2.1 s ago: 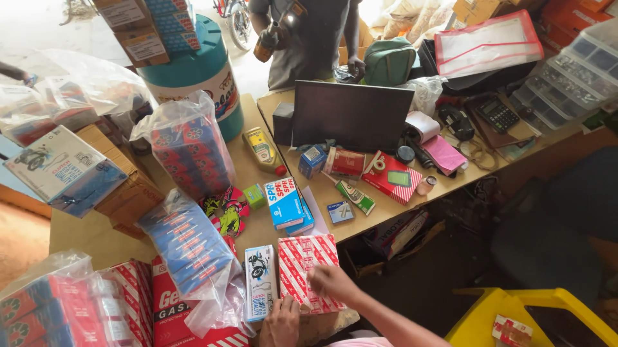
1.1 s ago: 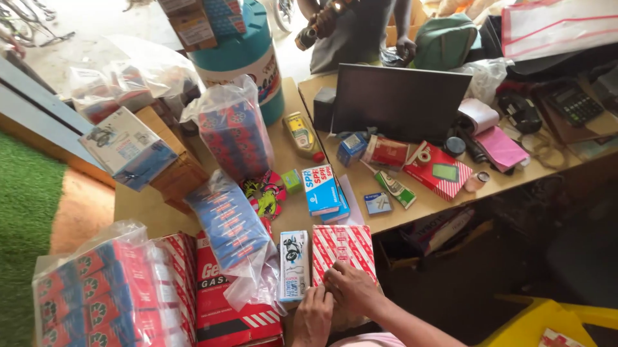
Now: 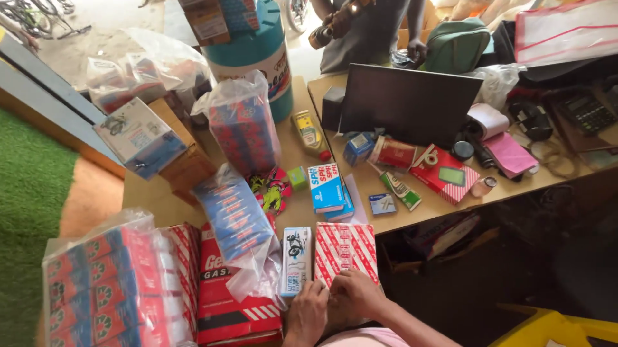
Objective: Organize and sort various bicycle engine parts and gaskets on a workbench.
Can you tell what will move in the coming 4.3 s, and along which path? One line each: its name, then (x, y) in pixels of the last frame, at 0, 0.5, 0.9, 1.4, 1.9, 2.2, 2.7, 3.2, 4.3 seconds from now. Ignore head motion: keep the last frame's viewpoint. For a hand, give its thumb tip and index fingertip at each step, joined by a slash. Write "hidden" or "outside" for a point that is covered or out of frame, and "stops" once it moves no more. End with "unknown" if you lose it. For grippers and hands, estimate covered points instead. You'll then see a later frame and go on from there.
left hand: (324, 303)/(326, 296) (324, 301)/(323, 286) (325, 302)/(323, 289) (327, 303)/(325, 298) (325, 296)/(324, 296) (325, 298)/(323, 295) (323, 301)/(325, 292) (321, 297)/(320, 292) (320, 297)/(313, 292)
right hand: (337, 299)/(337, 292) (331, 299)/(334, 295) (339, 309)/(331, 301) (339, 330)/(337, 324) (335, 318)/(335, 315) (340, 315)/(335, 317) (334, 319)/(328, 315) (333, 322)/(326, 316) (333, 332)/(326, 324)

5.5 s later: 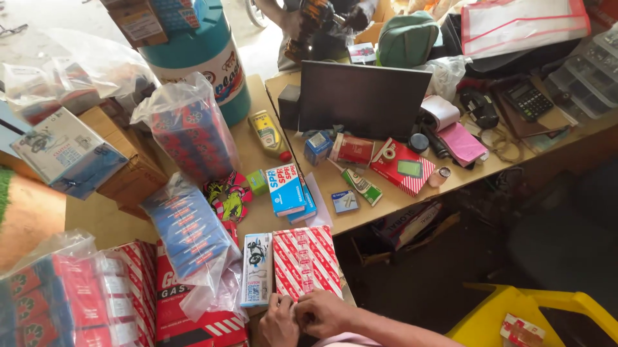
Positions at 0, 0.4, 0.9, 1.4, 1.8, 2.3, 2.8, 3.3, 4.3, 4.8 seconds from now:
left hand: (296, 305)/(292, 301) (299, 305)/(294, 300) (294, 311)/(290, 305) (294, 317)/(295, 302) (292, 318)/(295, 303) (294, 313)/(297, 301) (299, 309)/(290, 305) (300, 309)/(294, 303) (301, 310)/(297, 298) (305, 315)/(295, 299)
right hand: (305, 330)/(307, 324) (308, 329)/(308, 324) (318, 273)/(300, 262) (304, 304)/(305, 298) (303, 303)/(303, 297) (303, 301)/(304, 296) (302, 302)/(304, 297) (298, 295)/(293, 287) (309, 269)/(315, 267) (313, 285)/(317, 283)

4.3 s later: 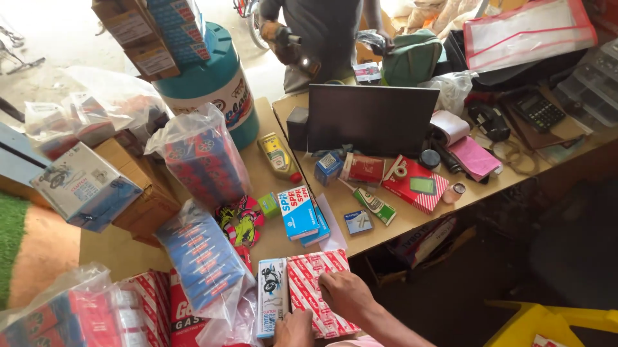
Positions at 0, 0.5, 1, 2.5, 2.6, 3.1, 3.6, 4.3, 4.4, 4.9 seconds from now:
left hand: (312, 331)/(308, 318) (317, 337)/(306, 320) (319, 334)/(307, 317) (317, 336)/(306, 322) (318, 335)/(305, 322) (317, 333)/(305, 320) (311, 319)/(302, 307) (310, 282)/(302, 261) (312, 284)/(302, 261) (315, 291)/(302, 262)
right hand: (321, 289)/(326, 287) (325, 306)/(329, 303) (332, 282)/(332, 277) (306, 262)/(307, 259) (306, 263)/(308, 261) (306, 264)/(308, 261) (312, 261)/(314, 258) (311, 268)/(312, 263) stops

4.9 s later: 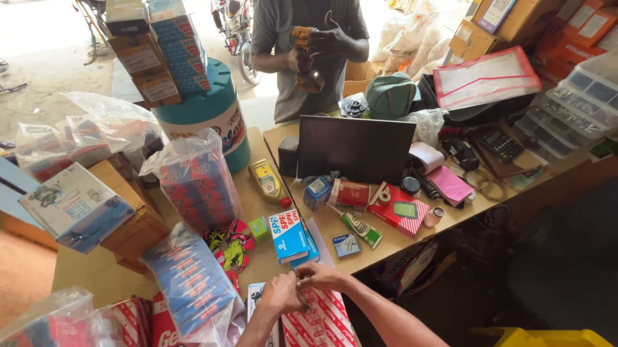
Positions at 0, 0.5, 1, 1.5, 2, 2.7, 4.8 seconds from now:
red and white striped box: (315, 320) (317, 324) (316, 319) (318, 320) (318, 320) (319, 322) (317, 305)
left hand: (306, 311)/(292, 283) (322, 298)/(294, 280) (320, 295)/(291, 281) (322, 302)/(296, 281) (319, 305)/(296, 283) (307, 313)/(294, 282) unknown
right hand: (299, 288)/(300, 286) (301, 286)/(293, 277) (305, 277)/(297, 276) (305, 289)/(304, 289) (300, 288)/(299, 272) (298, 285)/(303, 278) outside/(312, 324)

